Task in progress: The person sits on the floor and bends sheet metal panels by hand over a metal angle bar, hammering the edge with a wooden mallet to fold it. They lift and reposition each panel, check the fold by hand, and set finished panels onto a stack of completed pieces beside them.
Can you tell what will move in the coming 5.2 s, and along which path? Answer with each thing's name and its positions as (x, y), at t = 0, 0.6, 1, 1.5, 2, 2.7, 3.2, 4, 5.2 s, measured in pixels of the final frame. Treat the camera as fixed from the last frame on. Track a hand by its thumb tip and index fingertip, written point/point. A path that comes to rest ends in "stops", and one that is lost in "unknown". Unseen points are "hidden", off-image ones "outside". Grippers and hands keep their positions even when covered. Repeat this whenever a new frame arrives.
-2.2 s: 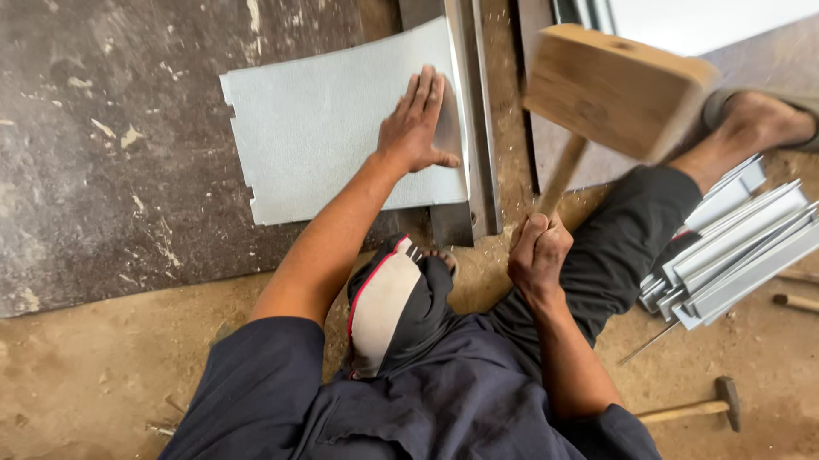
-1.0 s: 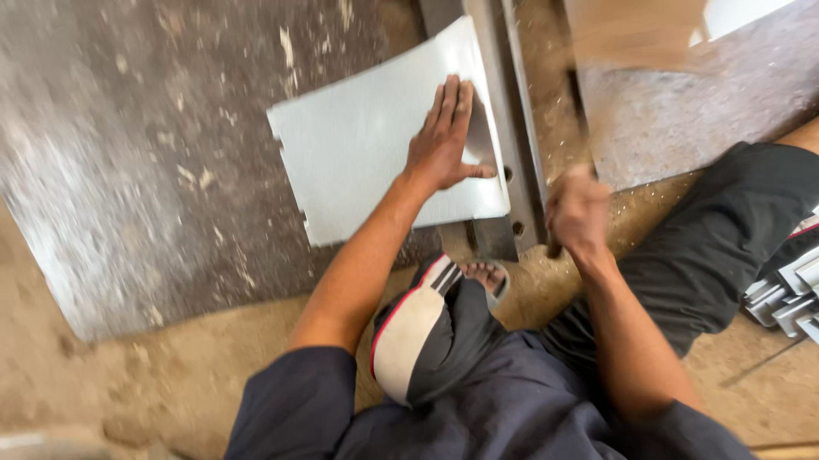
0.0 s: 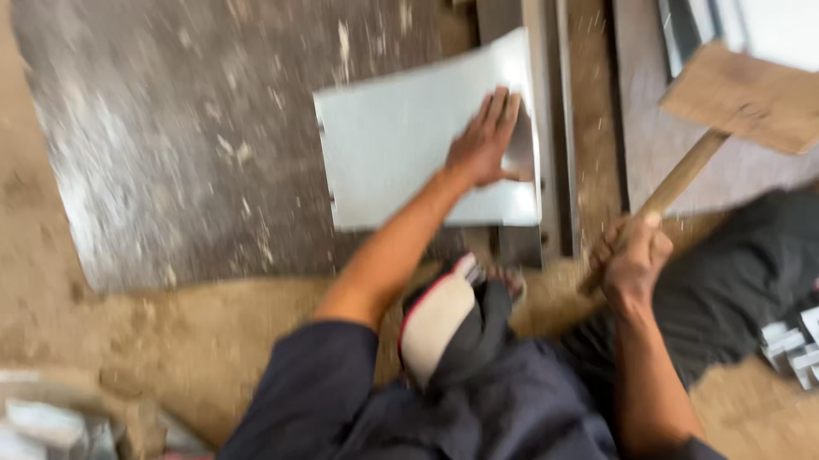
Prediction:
notched sheet metal panel: (429, 143) (427, 148) (429, 142) (430, 152) (353, 35) (458, 142) (431, 123) (421, 128) hidden
wooden mallet: (745, 102) (587, 173) (644, 176) (658, 176) (658, 176) (658, 176) (658, 176) (658, 175) (785, 297)
left hand: (526, 188)/(514, 91) (517, 189)/(512, 97) (512, 172)/(511, 87) (456, 85)/(450, 65) (206, 66)/(218, 65) (395, 192)/(390, 184) (383, 192)/(389, 188) (516, 154)/(538, 106) unknown
right hand: (622, 214)/(603, 240) (598, 276)/(581, 309) (610, 272)/(593, 297) (648, 270)/(672, 258) (602, 208)/(597, 209) (562, 204)/(566, 196) (539, 183)/(546, 184) (593, 232)/(617, 235) (596, 301)/(591, 301)

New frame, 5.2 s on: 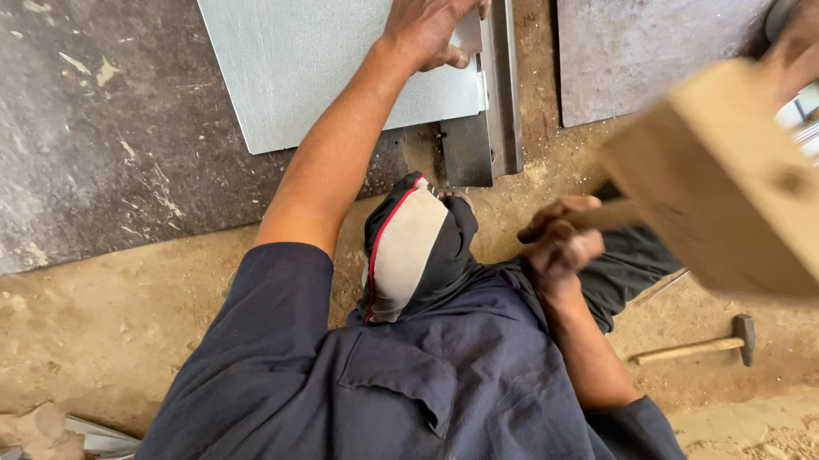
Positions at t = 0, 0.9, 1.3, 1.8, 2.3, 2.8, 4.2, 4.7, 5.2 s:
wooden mallet: (723, 185) (545, 81) (539, 20) outside outside outside outside (630, 6) (729, 5)
right hand: (556, 213)/(547, 216) (551, 177)/(540, 205) (540, 117)/(532, 147) (536, 49)/(534, 89) (554, 1)/(548, 38) (562, 1)/(544, 44) (541, 65)/(539, 96) (549, 129)/(542, 156) (575, 124)/(549, 149)

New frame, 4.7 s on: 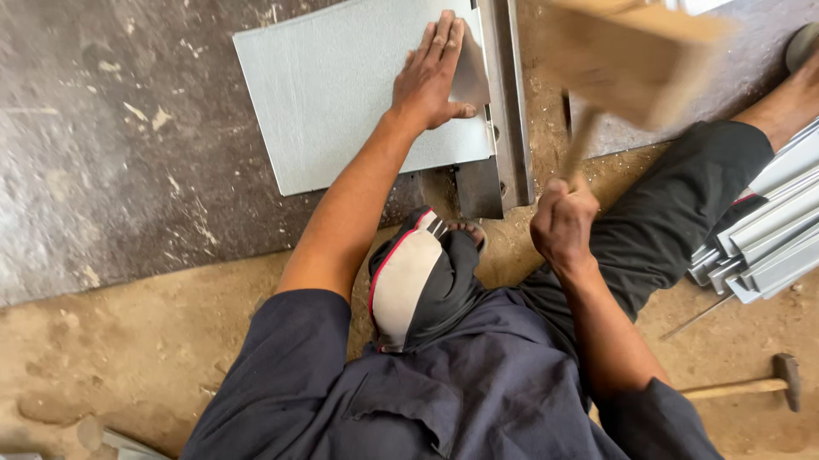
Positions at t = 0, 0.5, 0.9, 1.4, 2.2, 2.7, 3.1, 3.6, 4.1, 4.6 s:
wooden mallet: (630, 57) (728, 55) (544, 15) outside (538, 74) (541, 101) (540, 94) (542, 72) outside outside
left hand: (472, 115)/(462, 18) (468, 117)/(466, 25) (466, 119)/(466, 25) (467, 117)/(465, 25) (464, 120)/(462, 29) (468, 115)/(489, 61) (475, 108)/(496, 53) (478, 113)/(504, 48) (476, 115)/(502, 55) (477, 114)/(501, 55)
right hand: (556, 169)/(550, 193) (582, 163)/(558, 187) (549, 134)/(540, 166) (563, 112)/(548, 136) (554, 175)/(538, 204) (541, 187)/(537, 216) (544, 180)/(538, 211) (544, 162)/(537, 194) (578, 87)/(561, 119) (577, 60)/(558, 76)

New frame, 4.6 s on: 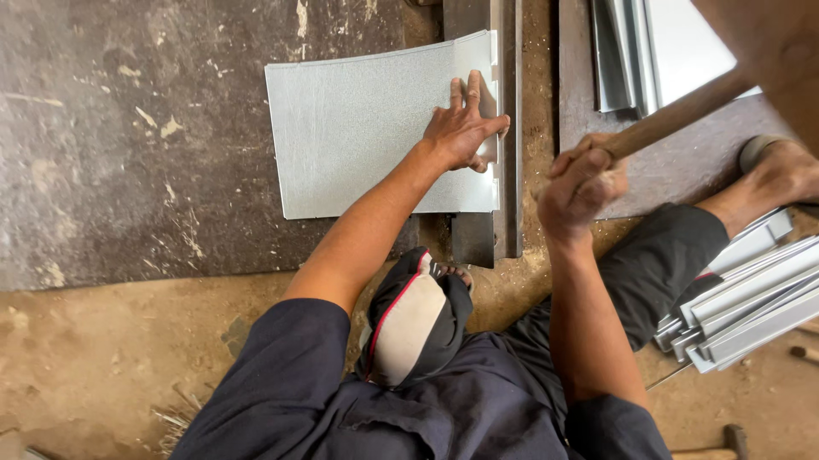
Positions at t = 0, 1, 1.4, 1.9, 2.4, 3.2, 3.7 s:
wooden mallet: (774, 51) (538, 118) (553, 189) (554, 193) (522, 184) (556, 176) (671, 220)
left hand: (480, 171)/(507, 124) (470, 171)/(502, 120) (468, 165)/(506, 115) (466, 160)/(502, 114) (498, 147)/(500, 71) (496, 145)/(503, 96) (471, 163)/(500, 118)
right hand: (579, 146)/(560, 155) (533, 205)/(524, 237) (543, 283)/(530, 310) (542, 290)/(533, 318) (527, 297)/(532, 297) (536, 282)/(527, 303) (561, 297)/(538, 309)

